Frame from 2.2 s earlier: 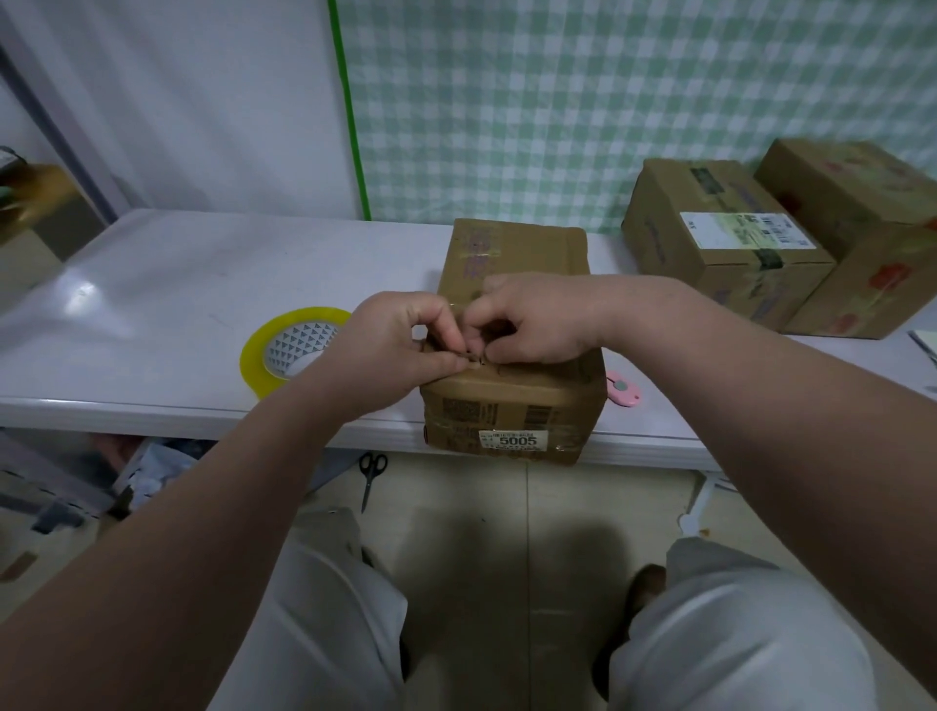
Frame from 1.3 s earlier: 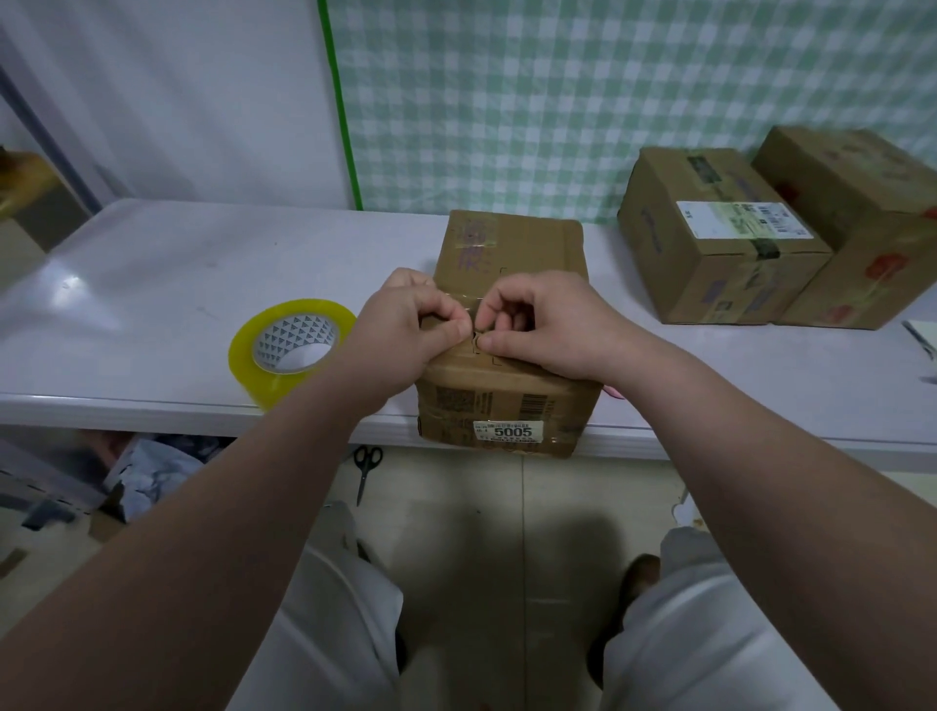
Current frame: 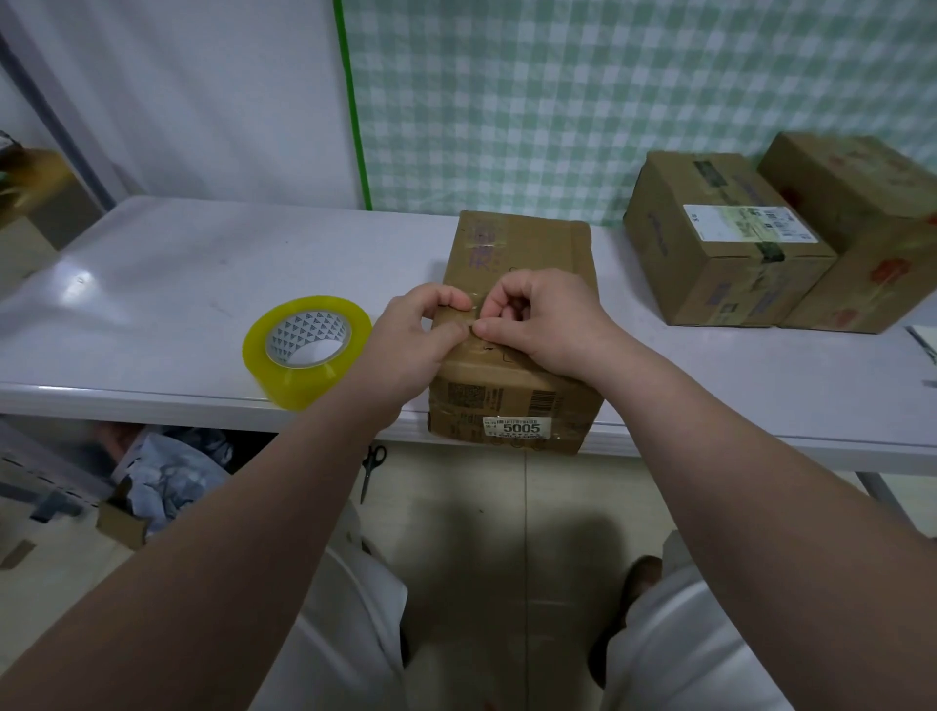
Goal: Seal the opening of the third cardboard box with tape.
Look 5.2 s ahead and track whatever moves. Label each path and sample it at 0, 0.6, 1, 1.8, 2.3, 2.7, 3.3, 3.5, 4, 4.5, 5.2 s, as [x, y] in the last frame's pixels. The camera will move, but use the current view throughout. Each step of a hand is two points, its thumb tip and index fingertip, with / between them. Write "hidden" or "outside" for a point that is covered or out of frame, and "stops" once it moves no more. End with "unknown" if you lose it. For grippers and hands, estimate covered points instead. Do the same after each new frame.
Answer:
yellow roll of packing tape: [307, 349] [307, 349] [307, 349] [308, 351] [396, 346] [391, 423] [402, 486] [437, 514] [495, 519] [535, 521] [535, 504]
left hand: [467, 319]/[476, 304] [456, 312]/[474, 298] [461, 330]/[477, 309] [341, 378]/[351, 316] [417, 342]/[392, 245] [435, 376]/[404, 280] [443, 403]/[436, 345] [469, 393]/[450, 379] [465, 380]/[465, 390] [489, 358]/[474, 373] [488, 323]/[475, 334]
right hand: [470, 328]/[483, 326] [503, 299]/[501, 309] [475, 382]/[495, 332] [485, 351]/[503, 303] [441, 282]/[442, 250] [440, 305]/[437, 323] [447, 325]/[451, 335] [467, 332]/[475, 307] [464, 448]/[496, 427] [512, 432]/[533, 406] [498, 398]/[529, 396]

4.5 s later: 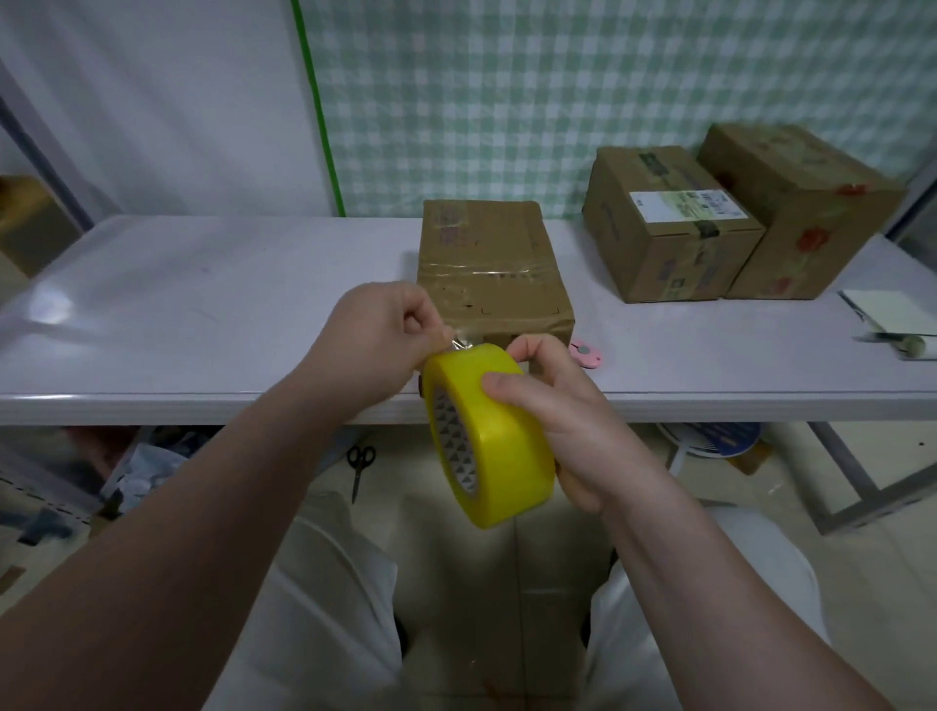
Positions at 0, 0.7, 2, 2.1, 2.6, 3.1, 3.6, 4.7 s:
yellow roll of packing tape: [486, 435] [488, 428] [551, 408] [542, 403] [537, 387] [532, 391] [531, 395] [530, 401]
left hand: [453, 327]/[440, 339] [451, 298]/[440, 307] [467, 210]/[461, 228] [465, 221]/[457, 236] [464, 239]/[446, 252] [460, 249]/[444, 259] [459, 253]/[443, 265] [481, 274]/[480, 245]
right hand: [472, 381]/[492, 363] [460, 355]/[489, 356] [521, 314]/[546, 335] [524, 314]/[538, 334] [518, 312]/[529, 321] [512, 320]/[522, 305] [511, 322]/[518, 266] [508, 331]/[515, 275]

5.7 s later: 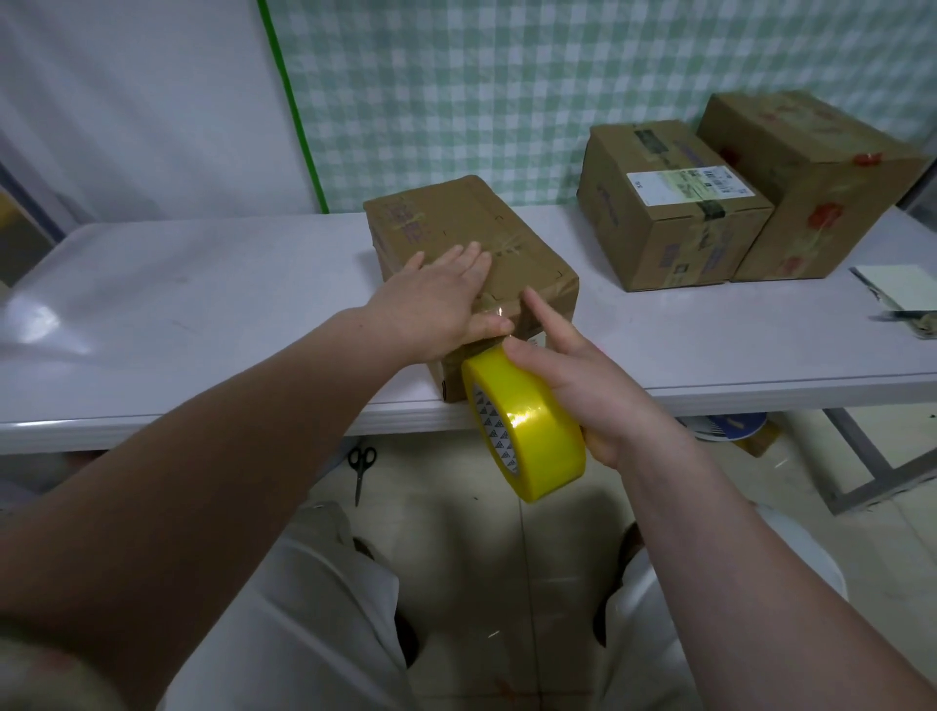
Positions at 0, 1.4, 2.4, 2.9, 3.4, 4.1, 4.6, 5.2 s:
yellow roll of packing tape: [521, 422] [447, 445] [424, 460] [433, 454] [439, 459] [438, 460] stops
small pink box cutter: hidden [580, 353] [580, 353] [577, 346] [575, 340] [601, 315] [502, 297] [446, 353]
left hand: [507, 317]/[486, 247] [436, 363]/[456, 379] [438, 380]/[443, 387] [439, 370]/[448, 377] [450, 381]/[468, 386] [448, 382]/[461, 391] stops
right hand: [493, 340]/[518, 284] [429, 380]/[458, 361] [410, 353]/[428, 280] [499, 254]/[510, 280] [585, 331]/[590, 336] [606, 303]/[598, 332] [511, 302]/[508, 252] [433, 343]/[453, 348]

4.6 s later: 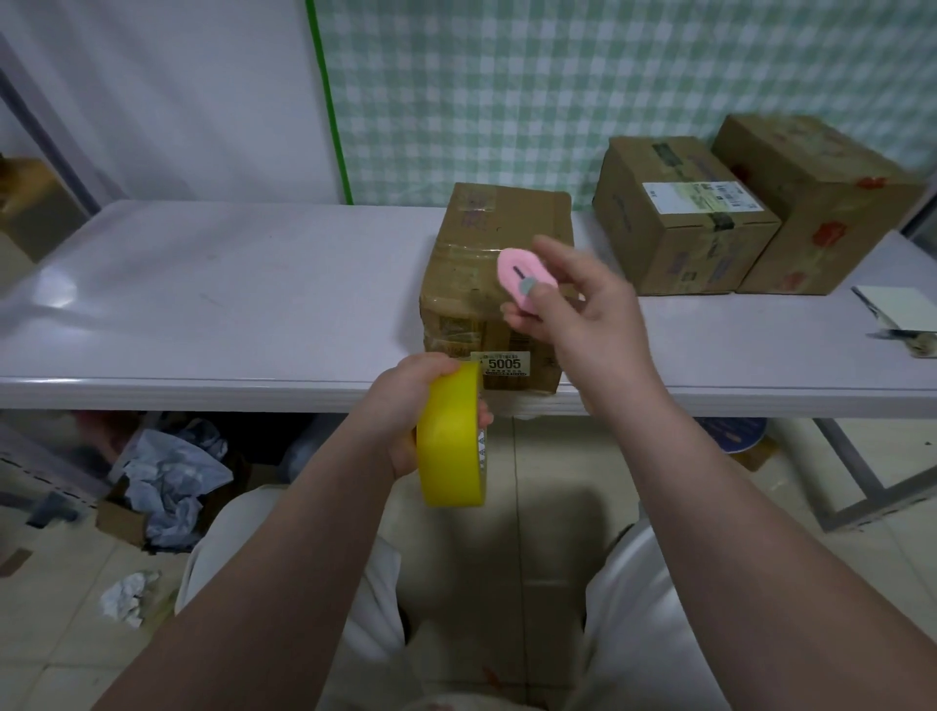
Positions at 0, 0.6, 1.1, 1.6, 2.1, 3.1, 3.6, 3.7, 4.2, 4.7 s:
yellow roll of packing tape: [451, 432] [444, 438] [439, 438] [440, 432] [434, 455] [445, 479] [447, 476] [449, 474] [413, 440] [330, 343]
small pink box cutter: [526, 279] [469, 329] [444, 334] [460, 333] [500, 351] [508, 378] [511, 392] [513, 391] [544, 368] [567, 385]
left hand: [466, 362]/[475, 370] [461, 365]/[470, 371] [457, 363]/[463, 358] [460, 361]/[466, 355] [460, 389]/[462, 382] [487, 422]/[483, 382] [485, 416]/[485, 399] [483, 414]/[482, 398] [447, 378]/[442, 361] [392, 332]/[385, 292]
right hand: [532, 287]/[531, 241] [456, 322]/[474, 328] [433, 323]/[449, 327] [449, 322]/[462, 323] [480, 345]/[507, 348] [480, 388]/[479, 406] [477, 382]/[477, 395] [476, 379]/[479, 392] [515, 348]/[514, 364] [555, 382]/[553, 374]

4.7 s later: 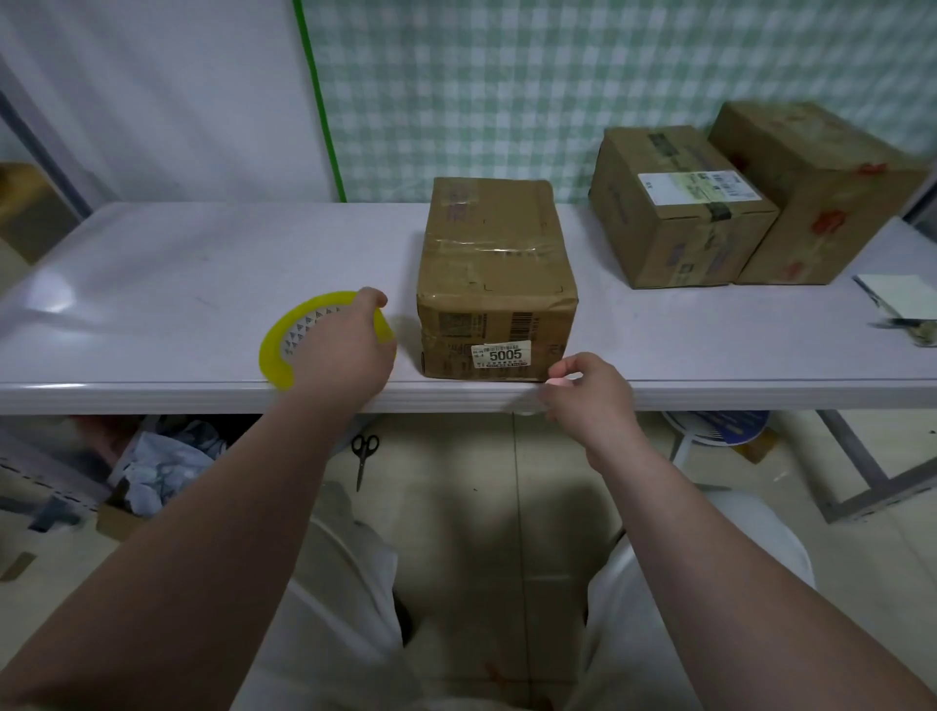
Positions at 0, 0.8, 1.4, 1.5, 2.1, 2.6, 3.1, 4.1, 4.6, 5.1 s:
brown cardboard box with 5005 label: [495, 276] [516, 274] [510, 275] [510, 274] [510, 273] [510, 273] [510, 273] [489, 262] [541, 230] [509, 260]
yellow roll of packing tape: [322, 343] [327, 324] stops
left hand: [385, 331]/[376, 291] [491, 333]/[482, 253] [506, 322]/[482, 268] [507, 327]/[480, 269] [538, 304]/[483, 272] [524, 344]/[491, 275] [490, 376]/[495, 278] [426, 299]/[448, 300] [490, 230]/[495, 183] [478, 255]/[493, 223]
right hand: [550, 379]/[548, 370] [601, 312]/[589, 301] [535, 275]/[533, 262] [534, 277]/[536, 262] [539, 276]/[534, 261] [541, 279]/[534, 265] [543, 281]/[534, 262] [550, 256]/[548, 233] [560, 286]/[533, 313] [603, 329]/[604, 343]

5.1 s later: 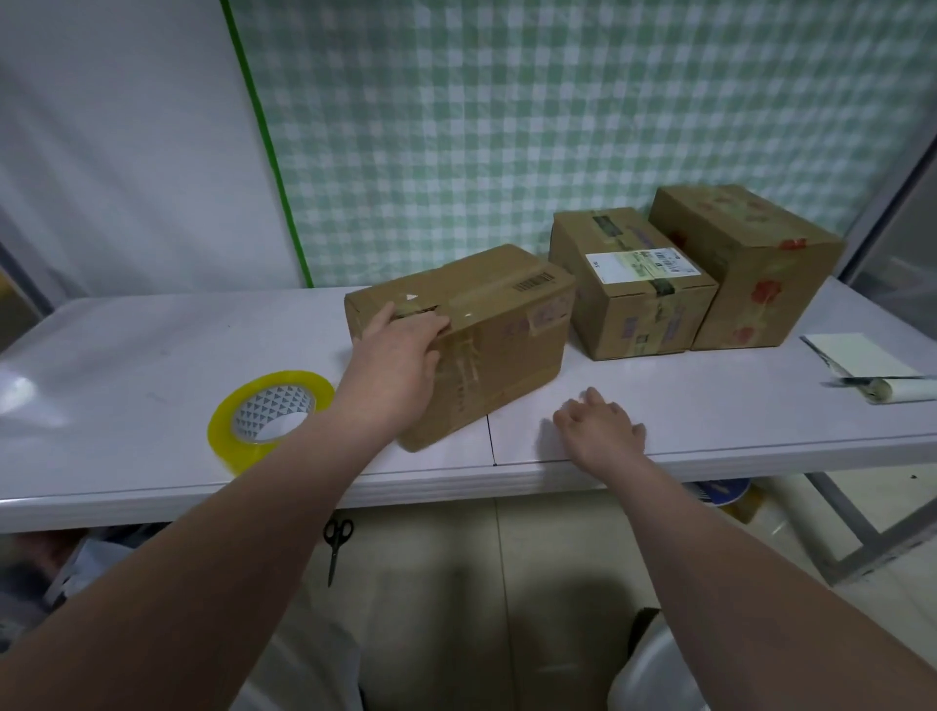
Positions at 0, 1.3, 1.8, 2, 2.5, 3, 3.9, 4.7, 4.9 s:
brown cardboard box with 5005 label: [466, 343] [473, 362] [499, 353] [463, 356] [479, 368] [483, 388] [455, 386] stops
yellow roll of packing tape: [271, 421] [271, 421] [271, 421] [271, 421] [271, 421] [271, 421] [242, 380] [414, 301] [458, 273]
left hand: [431, 345]/[445, 312] [413, 323]/[394, 311] [446, 307]/[430, 291] [475, 335]/[432, 302] [423, 299]/[433, 299] [361, 346]/[354, 342] [293, 318]/[272, 282] [378, 223]/[395, 243] [391, 232]/[394, 252]
right hand: [565, 406]/[569, 418] [535, 314]/[531, 317] [561, 301]/[564, 335] [523, 305]/[514, 320] [546, 316]/[563, 285] [397, 362]/[472, 299] [484, 402]/[402, 291] [420, 374]/[456, 292] [478, 325]/[506, 240]

